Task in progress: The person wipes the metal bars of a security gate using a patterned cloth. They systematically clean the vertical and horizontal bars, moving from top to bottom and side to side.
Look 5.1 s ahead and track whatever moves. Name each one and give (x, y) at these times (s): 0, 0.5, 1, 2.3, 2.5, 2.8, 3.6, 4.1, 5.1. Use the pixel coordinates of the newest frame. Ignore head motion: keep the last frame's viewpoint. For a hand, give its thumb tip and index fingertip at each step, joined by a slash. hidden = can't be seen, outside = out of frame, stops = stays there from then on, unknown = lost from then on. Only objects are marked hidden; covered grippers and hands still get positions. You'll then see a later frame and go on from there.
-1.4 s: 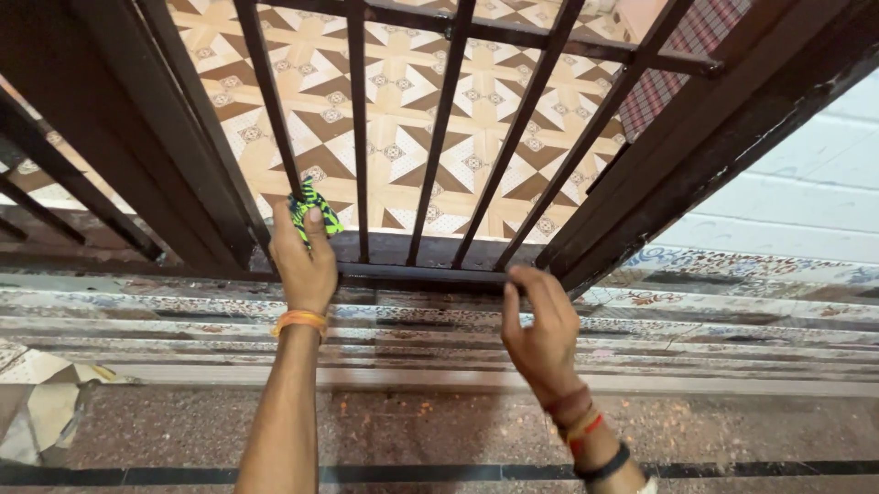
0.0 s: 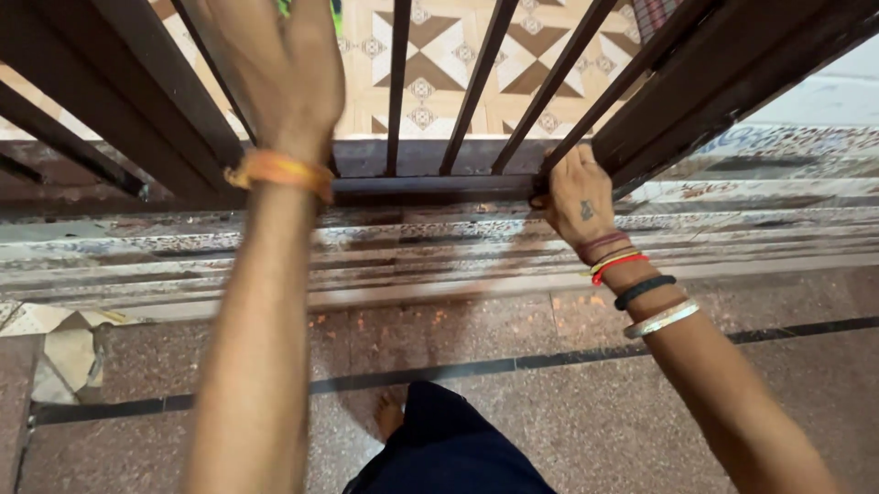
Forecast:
green and black patterned cloth: hidden (319, 127) (305, 69) (319, 127) hidden hidden hidden (309, 105) (327, 135)

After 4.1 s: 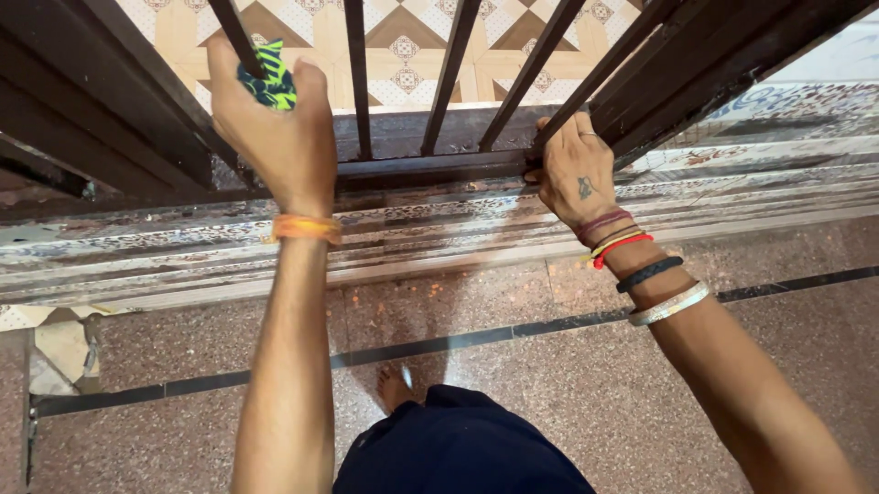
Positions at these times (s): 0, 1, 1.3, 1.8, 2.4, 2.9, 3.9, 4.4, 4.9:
green and black patterned cloth: (271, 78) (295, 113) (303, 125) outside (300, 131) (281, 85) outside (303, 131) (297, 130)

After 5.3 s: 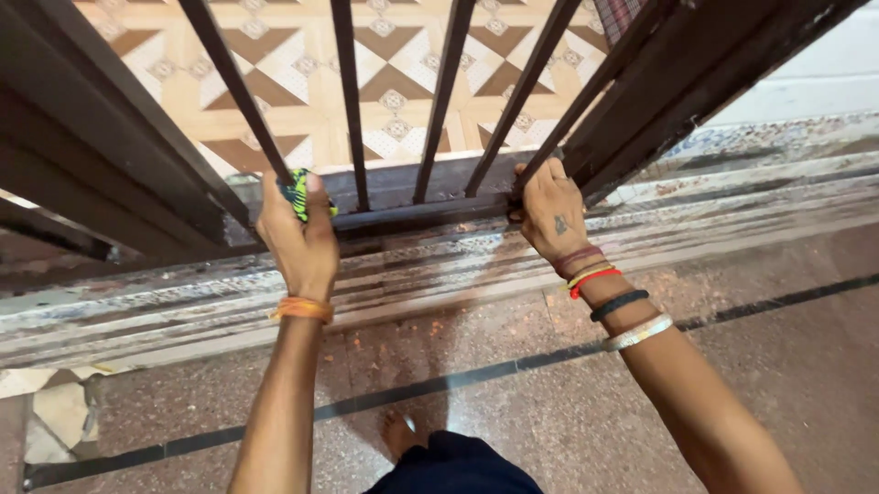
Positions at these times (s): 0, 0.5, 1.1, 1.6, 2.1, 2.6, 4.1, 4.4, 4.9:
green and black patterned cloth: (304, 195) (233, 53) (277, 141) (300, 195) outside (313, 207) outside (285, 163) (242, 70)
left hand: (312, 171)/(305, 182) (229, 19)/(241, 33) (303, 115)/(277, 121) (304, 165)/(311, 180) (240, 15)/outside (314, 208)/(307, 185) outside (290, 147)/(299, 150) (263, 53)/(261, 46)

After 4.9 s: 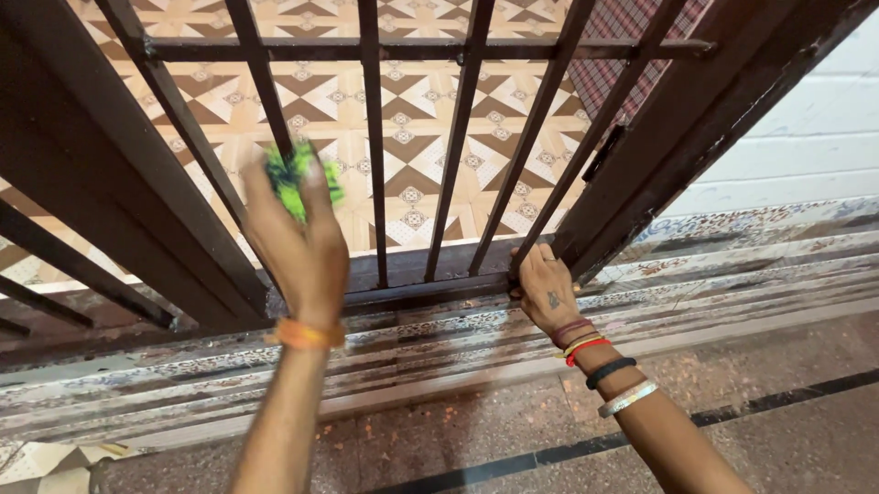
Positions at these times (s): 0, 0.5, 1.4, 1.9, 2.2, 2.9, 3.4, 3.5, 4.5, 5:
green and black patterned cloth: (299, 178) (327, 259) (378, 161) (381, 273) (373, 133) (385, 265) (378, 203) (379, 232) (385, 189) (394, 278)
left hand: (316, 168)/(314, 162) (330, 246)/(336, 249) (398, 154)/(389, 164) (393, 258)/(386, 264) (406, 117)/(346, 93) (405, 242)/(396, 254) (399, 173)/(388, 203) (399, 199)/(388, 236) (395, 186)/(394, 176) (414, 277)/(382, 252)

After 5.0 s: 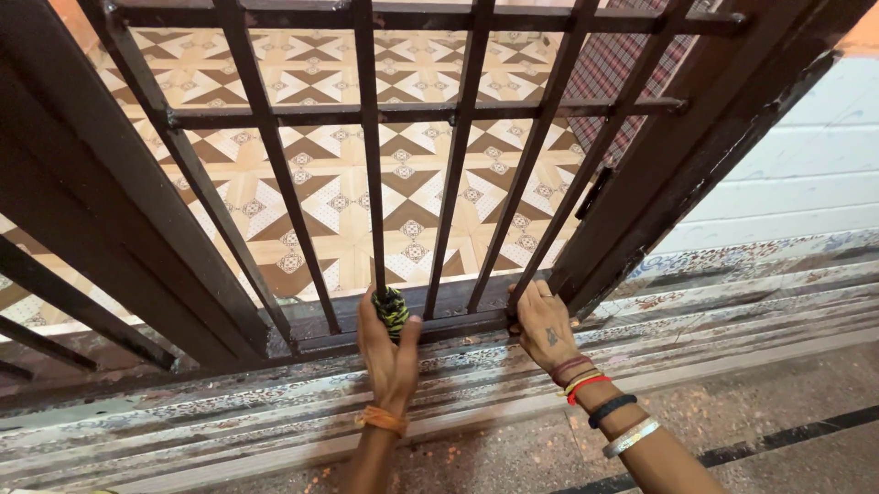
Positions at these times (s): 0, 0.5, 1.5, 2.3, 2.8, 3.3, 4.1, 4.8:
green and black patterned cloth: (391, 313) (377, 209) (375, 169) (377, 338) (446, 209) (431, 308) (435, 283) (498, 217)
left hand: (412, 312)/(380, 287) (378, 210)/(377, 193) (377, 171)/(381, 162) (387, 323)/(379, 304) (450, 212)/(448, 212) (441, 297)/(434, 299) (446, 279)/(440, 287) (513, 233)/(485, 197)

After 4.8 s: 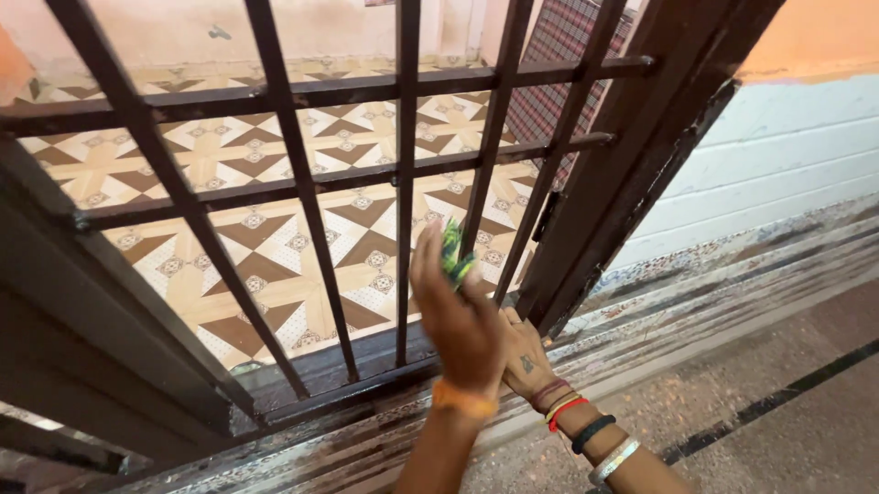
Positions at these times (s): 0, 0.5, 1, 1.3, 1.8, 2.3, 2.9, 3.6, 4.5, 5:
green and black patterned cloth: (455, 255) (453, 327) (449, 337) (447, 337) (477, 201) (459, 332) (468, 214) (454, 311) (452, 326) (462, 311)
left hand: (472, 269)/(439, 238) (461, 324)/(449, 322) (461, 337)/(449, 328) (458, 333)/(445, 329) (494, 198)/(478, 212) (467, 324)/(449, 328) (481, 211)/(469, 214) (479, 298)/(462, 294) (466, 324)/(445, 307) (471, 312)/(441, 279)
right hand: (488, 350)/(478, 320) (498, 352)/(482, 321) (496, 355)/(478, 323) (497, 359)/(478, 323) (501, 351)/(488, 321) (508, 358)/(489, 325) (499, 365)/(491, 322) (486, 354)/(484, 315) (484, 358)/(483, 317) (501, 365)/(486, 319)

